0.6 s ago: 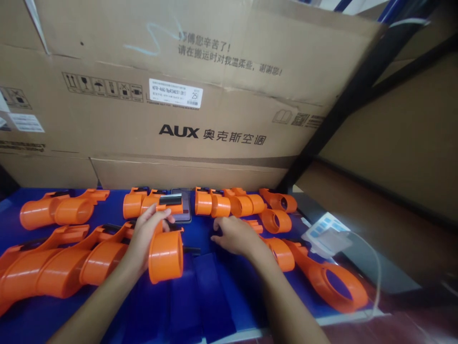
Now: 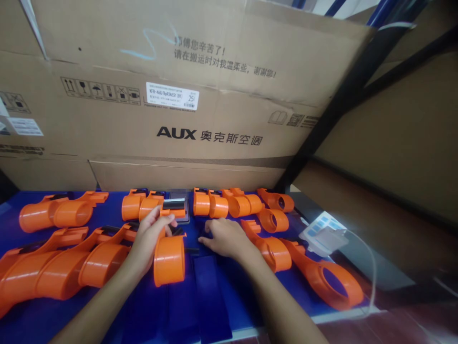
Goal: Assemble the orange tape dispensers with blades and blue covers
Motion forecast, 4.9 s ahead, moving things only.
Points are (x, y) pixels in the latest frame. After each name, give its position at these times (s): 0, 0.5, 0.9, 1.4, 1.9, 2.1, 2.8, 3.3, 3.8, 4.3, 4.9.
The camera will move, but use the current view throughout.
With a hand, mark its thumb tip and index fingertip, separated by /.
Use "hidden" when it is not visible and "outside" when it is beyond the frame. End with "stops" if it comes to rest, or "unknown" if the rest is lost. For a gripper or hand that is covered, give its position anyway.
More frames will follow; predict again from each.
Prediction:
orange tape dispenser: (170, 251) (170, 251) (170, 252) (171, 252) (174, 255) (174, 256) (175, 257) (179, 265) (179, 265) (179, 264) (177, 276)
black blade guard: (174, 204) (174, 205) (174, 205) (176, 206) (175, 208) (176, 208) (176, 209) (182, 216) (182, 215) (181, 214) (183, 220)
small blue side cover: hidden hidden hidden hidden (200, 209) (196, 212) (194, 213) (197, 221) (195, 220) (194, 220) (193, 224)
left hand: (174, 214)/(172, 217) (174, 214)/(171, 215) (174, 214)/(172, 216) (176, 214)/(174, 215) (180, 215)/(177, 213) (180, 214)/(178, 212) (181, 215)/(179, 213) (186, 222)/(184, 219) (185, 222)/(183, 218) (185, 221)/(184, 215) (191, 233)/(192, 210)
right hand: (204, 236)/(208, 233) (207, 235)/(210, 231) (207, 235)/(213, 231) (203, 231)/(207, 228) (199, 213)/(204, 205) (196, 217)/(199, 209) (198, 215)/(201, 218) (198, 228)/(204, 236) (197, 226)/(204, 237) (193, 227)/(200, 235) (199, 214)/(191, 208)

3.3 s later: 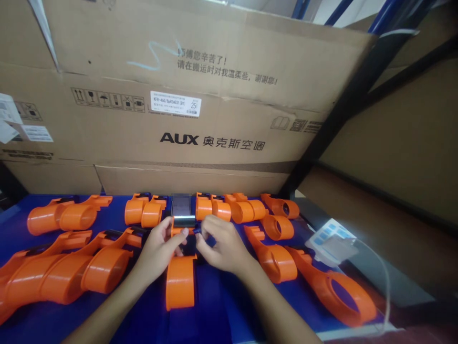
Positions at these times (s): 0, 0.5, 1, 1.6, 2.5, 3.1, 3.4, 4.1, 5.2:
orange tape dispenser: (180, 272) (180, 272) (180, 271) (177, 284) (155, 253) (185, 271) (186, 281) (190, 254) (183, 267)
small blue side cover: (198, 227) (197, 226) (196, 226) (195, 230) (140, 206) (165, 221) (182, 230) (169, 221) (178, 232)
long blue handle cover: hidden hidden hidden hidden hidden hidden hidden (199, 225) (207, 241)
left hand: (188, 228)/(185, 225) (187, 227)/(185, 224) (187, 226)/(186, 221) (193, 239)/(193, 216) (140, 205)/(168, 199) (166, 222)/(188, 213) (183, 229)/(199, 225) (172, 221)/(182, 207) (177, 232)/(187, 215)
right hand: (199, 235)/(205, 242) (199, 232)/(205, 243) (195, 233)/(202, 242) (200, 220)/(192, 214) (193, 257)/(187, 250) (208, 229)/(210, 225) (209, 214)/(214, 212) (198, 219)/(198, 214) (203, 211)/(189, 219)

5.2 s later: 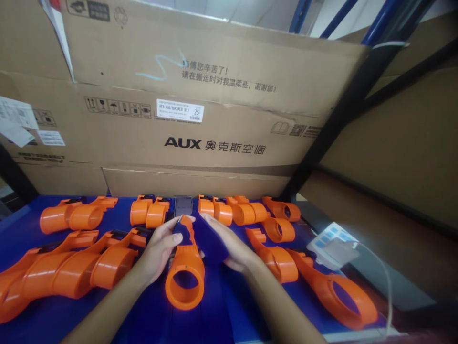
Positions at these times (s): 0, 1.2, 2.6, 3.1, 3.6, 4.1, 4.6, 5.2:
orange tape dispenser: (186, 266) (195, 244) (185, 221) (203, 224) (100, 194) (117, 209) stops
orange tape dispenser: (89, 215) (89, 215) (89, 215) (89, 215) hidden hidden (88, 217) (144, 200)
small blue side cover: (182, 232) (180, 220) hidden (221, 205) (127, 170) hidden hidden hidden
long blue handle cover: (210, 241) (201, 222) (191, 233) (219, 219) (128, 189) hidden hidden hidden
left hand: (181, 232)/(190, 216) (182, 223)/(182, 209) (182, 224)/(173, 211) (200, 249)/(193, 211) (112, 193)/(103, 184) (127, 201)/(121, 197) (93, 222)/(102, 203) (146, 222)/(153, 187)
right hand: (206, 212)/(192, 219) (201, 228)/(195, 213) (191, 245)/(190, 216) (226, 218)/(211, 200) (235, 212)/(205, 211) (236, 212)/(203, 218) (236, 214)/(204, 222) (215, 211)/(204, 203)

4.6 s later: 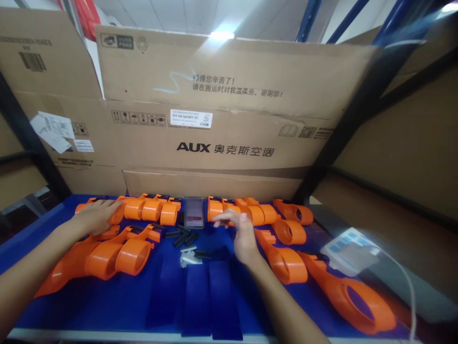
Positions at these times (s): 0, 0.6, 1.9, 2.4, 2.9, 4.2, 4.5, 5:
orange tape dispenser: (111, 213) (160, 197) (177, 230) (179, 232) (179, 233) (192, 243) (192, 247) (188, 245)
left hand: (115, 218)/(122, 202) (162, 218)/(168, 187) (174, 205)/(177, 213) (176, 206)/(178, 215) (178, 206)/(178, 215) (190, 216)/(191, 216) (192, 217)/(193, 219) (190, 214)/(191, 223)
right hand: (243, 213)/(213, 219) (223, 210)/(213, 202) (196, 252)/(193, 247) (196, 253)/(193, 250) (195, 248)/(193, 247) (222, 207)/(222, 211) stops

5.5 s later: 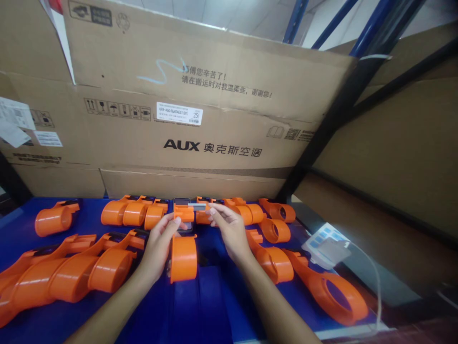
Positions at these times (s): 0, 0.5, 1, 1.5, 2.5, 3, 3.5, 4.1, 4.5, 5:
orange tape dispenser: (184, 248) (179, 250) (181, 254) (174, 252) (187, 265) (177, 261) (177, 260) (181, 266) stops
metal blade: (198, 205) (195, 208) (191, 209) (183, 206) hidden hidden hidden hidden hidden hidden
black blade guard: (203, 259) (203, 259) (203, 259) (197, 254) (193, 218) (184, 214) (182, 213) (183, 216) (181, 216) (185, 217)
small blue side cover: hidden hidden hidden hidden hidden hidden hidden (203, 229) (200, 218) (199, 225)
left hand: (180, 217)/(183, 223) (180, 216)/(183, 235) (183, 219)/(185, 238) (177, 214)/(177, 230) (188, 229)/(188, 225) (181, 227)/(181, 230) (180, 225)/(179, 229) (187, 225)/(184, 221) (185, 222)/(182, 221) (189, 225)/(187, 220)
right hand: (211, 209)/(207, 205) (210, 212)/(204, 214) (205, 216)/(198, 214) (195, 257)/(198, 251) (201, 226)/(197, 215) (207, 218)/(202, 218) (201, 237)/(201, 237) (198, 229)/(198, 233) (202, 220)/(203, 220) (201, 229)/(203, 236)

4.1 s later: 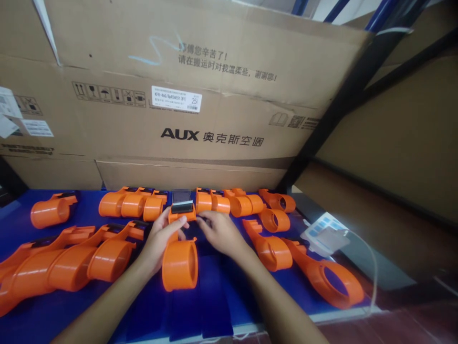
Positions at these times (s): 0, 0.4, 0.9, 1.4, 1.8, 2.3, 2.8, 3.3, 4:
orange tape dispenser: (180, 256) (183, 254) (184, 256) (184, 255) (182, 269) (179, 270) (167, 252) (165, 256) (178, 251)
black blade guard: (182, 207) (180, 207) (184, 208) (184, 208) (189, 215) hidden hidden hidden hidden
small blue side cover: (203, 220) (200, 210) (199, 216) (197, 215) (201, 220) (188, 223) (165, 205) (162, 206) (171, 208)
left hand: (186, 216)/(184, 213) (184, 214)/(182, 213) (188, 217)/(186, 212) (188, 217)/(186, 213) (193, 221)/(192, 206) (192, 222)/(195, 211) (164, 201)/(180, 199) (161, 203)/(176, 194) (171, 207)/(181, 198)
right hand: (197, 220)/(197, 224) (202, 212)/(203, 211) (200, 220)/(203, 227) (198, 222)/(201, 228) (205, 209)/(198, 204) (192, 217)/(193, 217) (190, 248)/(197, 248) (195, 239)/(199, 245) (195, 214)/(200, 217)

